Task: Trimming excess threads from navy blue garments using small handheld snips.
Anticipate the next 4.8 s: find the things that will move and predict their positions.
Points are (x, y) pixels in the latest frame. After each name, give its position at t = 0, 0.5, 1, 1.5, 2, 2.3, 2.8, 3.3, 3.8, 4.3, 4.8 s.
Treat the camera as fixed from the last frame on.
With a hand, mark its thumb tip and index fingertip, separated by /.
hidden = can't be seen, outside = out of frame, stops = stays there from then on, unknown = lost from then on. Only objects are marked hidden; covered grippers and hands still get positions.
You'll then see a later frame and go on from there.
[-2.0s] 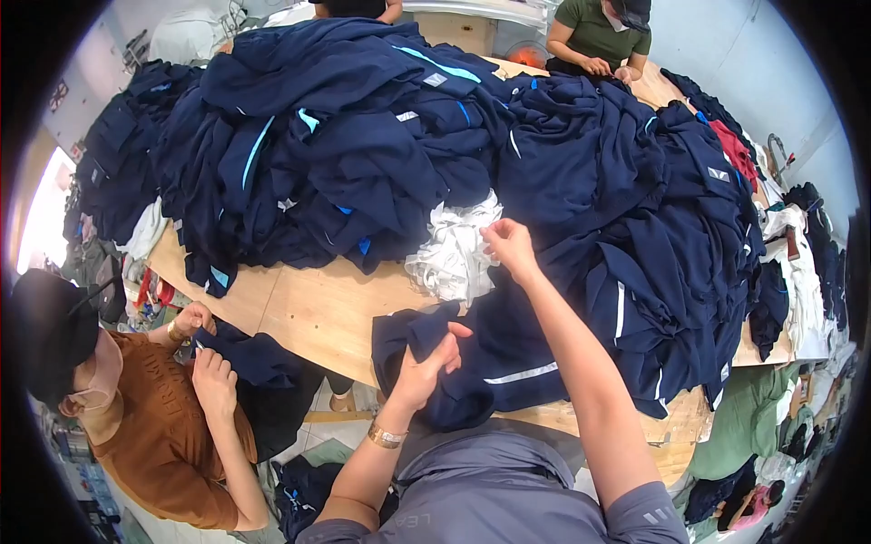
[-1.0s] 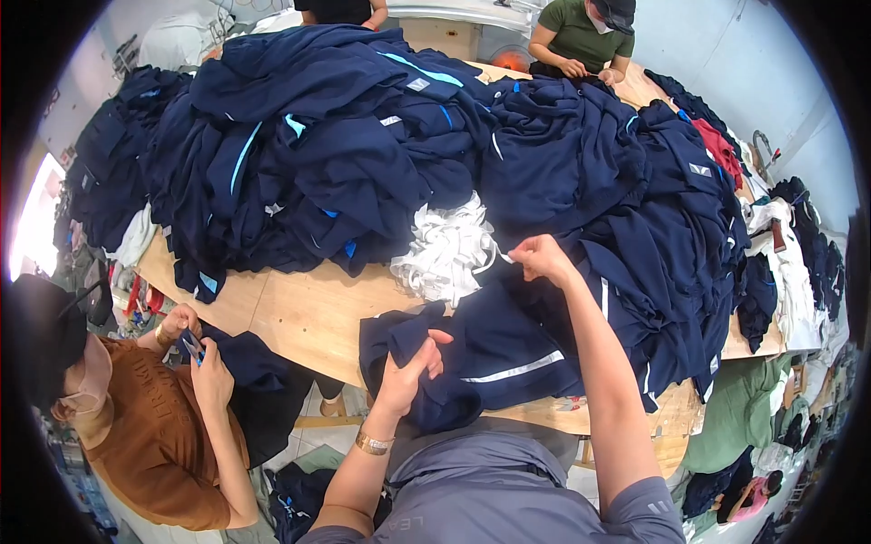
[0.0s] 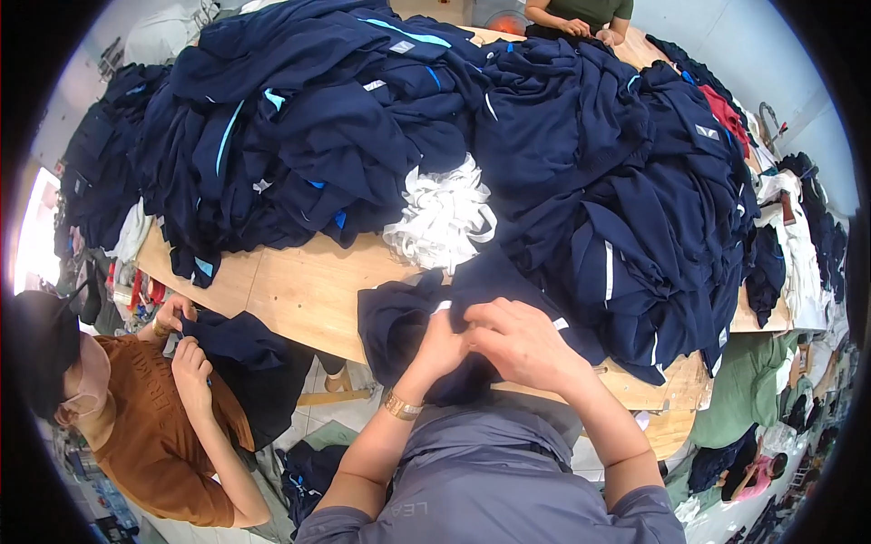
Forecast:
white ribbon strip: (444, 307) (463, 311) (464, 313) (469, 301) (473, 299) (473, 299) (478, 311) (474, 298) (472, 310) (482, 319) (477, 338)
navy garment with white stripe: (449, 326) (471, 347) stops
left hand: (483, 321)/(480, 310) (494, 332)/(488, 291) (480, 312)/(459, 269) (478, 311)/(446, 272) (478, 310)/(468, 307) (478, 311)/(479, 300) (480, 320)/(483, 311) (476, 308)/(465, 311) (471, 316)/(463, 312) (470, 321)/(473, 316) (439, 352)/(425, 353)
right hand: (487, 348)/(486, 343) (508, 309)/(505, 303) (498, 304)/(501, 298) (488, 302)/(485, 295) (491, 309)/(483, 305) (484, 314)/(478, 308) (474, 300)/(469, 299) (491, 284)/(489, 296) (490, 313)/(486, 299) (486, 315)/(469, 307) (533, 345)/(529, 338)

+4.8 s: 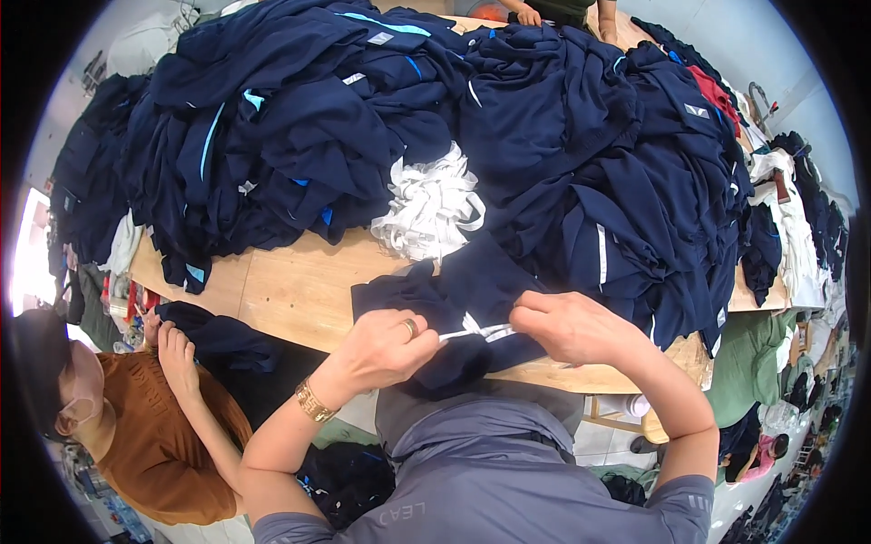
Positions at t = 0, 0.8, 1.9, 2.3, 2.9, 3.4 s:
white ribbon strip: (471, 328) (455, 333) (473, 307) (492, 282) (484, 277) (485, 272)
left hand: (433, 343)/(419, 346) (427, 302)/(420, 327) (441, 294)/(443, 311) (469, 290)/(469, 282) (472, 285)/(469, 285) (477, 292)/(472, 280)
right hand: (529, 332)/(524, 326) (498, 350)/(499, 362) (502, 295)/(500, 316) (507, 286)/(501, 287) (486, 304)/(488, 296) (491, 277)/(488, 271)

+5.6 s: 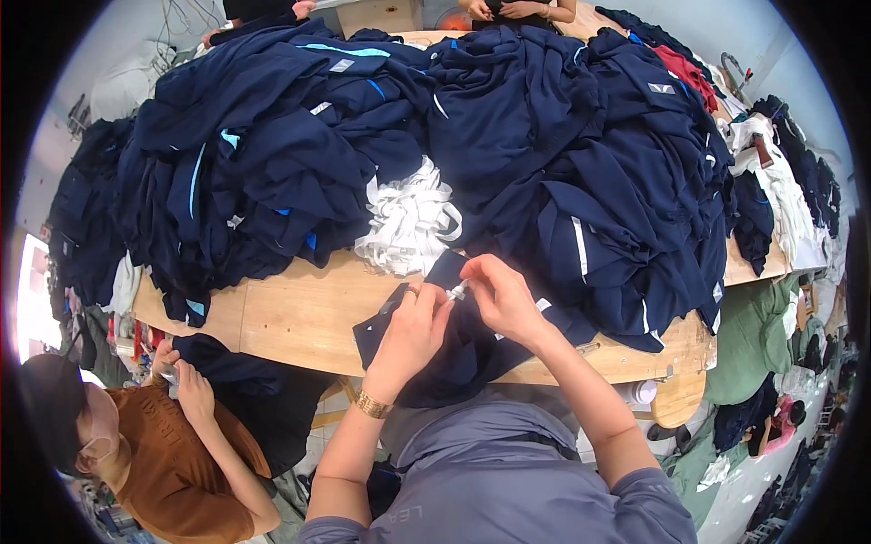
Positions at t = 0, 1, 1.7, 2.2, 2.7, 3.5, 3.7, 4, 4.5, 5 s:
white ribbon strip: (457, 290) (455, 295) (452, 297) (455, 291) (471, 260) stops
red-handled thread snips: (588, 348) (588, 348) (588, 348) (588, 348) (588, 348) (588, 368) (562, 355) (439, 326) (482, 296) (456, 369)
left hand: (450, 307)/(441, 302) (450, 310)/(443, 306) (446, 306)/(439, 305) (439, 317)/(434, 315) (381, 321)/(369, 312) (401, 357)/(390, 372) (419, 360)/(407, 383) (417, 350)/(423, 368) (398, 314)/(430, 302) (401, 309)/(426, 303)
right hand: (475, 281)/(470, 272) (463, 297)/(460, 290) (464, 296)/(455, 290) (472, 275)/(465, 263) (582, 329)/(582, 326) (601, 388)/(597, 366) (572, 385)/(567, 365) (455, 346)/(446, 341) (469, 317)/(478, 300) (456, 360)/(452, 354)

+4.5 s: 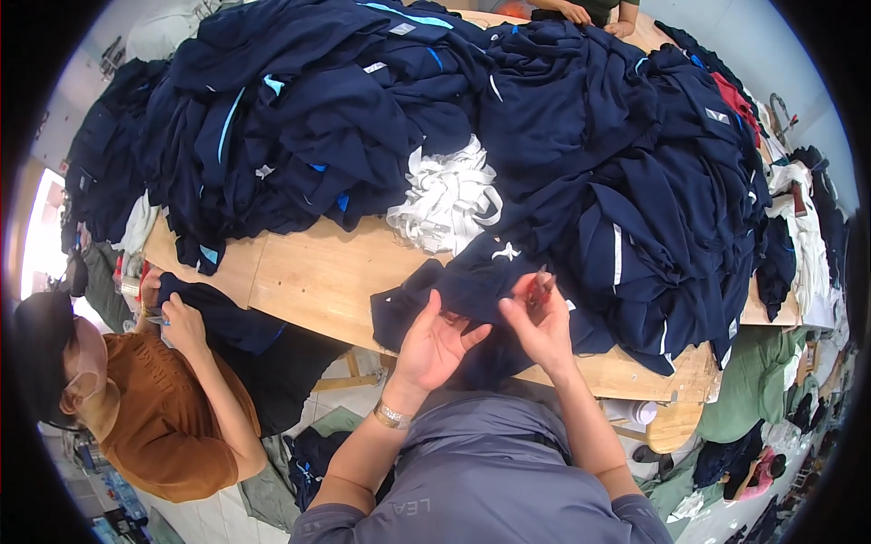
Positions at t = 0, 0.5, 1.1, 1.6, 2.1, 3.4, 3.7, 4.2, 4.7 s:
red-handled thread snips: (538, 290) (500, 363) (482, 364) (496, 301) (491, 305) (500, 307) (500, 318) (493, 351) (493, 307)
right hand: (497, 307)/(510, 291) (478, 350)/(477, 343) (473, 347)/(463, 331) (490, 312)/(508, 300) (487, 315)/(509, 301) (493, 314)/(513, 304) (480, 320)/(491, 298) (479, 360)/(489, 335) (487, 315)/(510, 303)

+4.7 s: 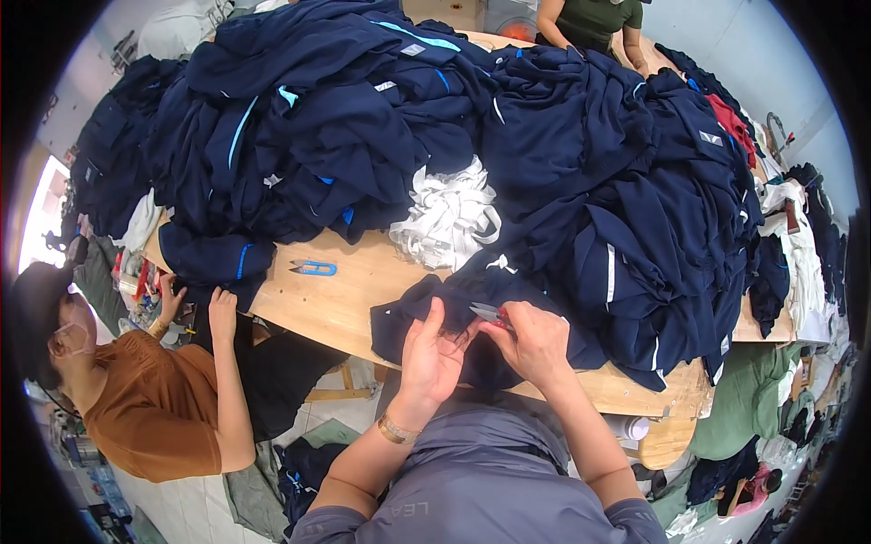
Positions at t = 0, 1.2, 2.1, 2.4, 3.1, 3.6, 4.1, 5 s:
red-handled thread snips: (491, 314) (488, 380) (487, 316) (484, 315) (490, 316) (486, 318) (503, 312) (517, 298)
left hand: (430, 300)/(454, 296) (434, 297)/(448, 293) (432, 301)/(454, 297) (436, 302)/(457, 300) (439, 304)/(458, 299) (442, 305)/(456, 302) (451, 308)/(450, 294) (454, 300)/(451, 293)
right hand: (484, 328)/(506, 316) (467, 388)/(476, 376) (477, 330)/(507, 316) (474, 330)/(506, 317) (480, 329)/(514, 324) (477, 331)/(513, 325) (485, 312)/(490, 301) (490, 304)/(493, 304)

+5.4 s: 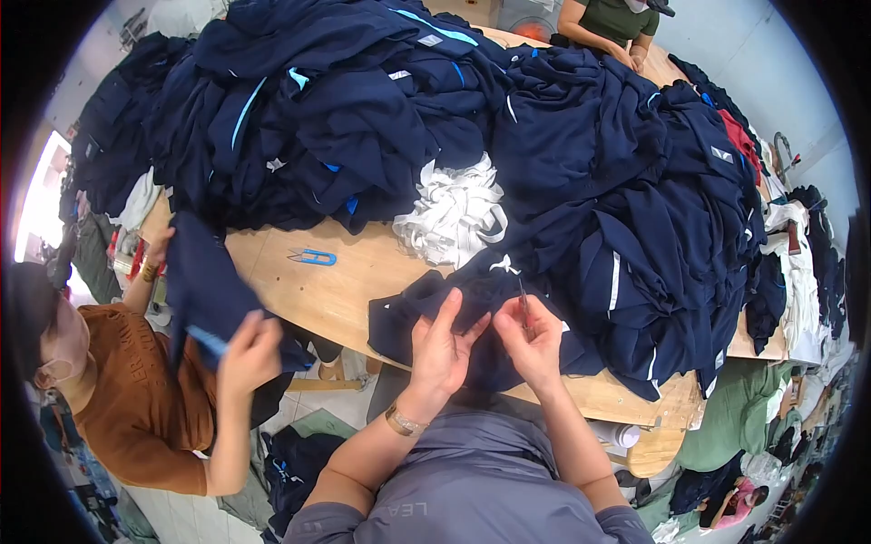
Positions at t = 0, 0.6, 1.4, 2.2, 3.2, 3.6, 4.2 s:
red-handled thread snips: (524, 306) (494, 317) (476, 322) (575, 288) (498, 316) (511, 311) (493, 326)
right hand: (494, 318)/(499, 316) (487, 327)/(507, 317) (479, 321)/(483, 304) (544, 298)/(542, 300) (487, 326)/(511, 322) (493, 324)/(516, 319) (482, 336)/(508, 338)

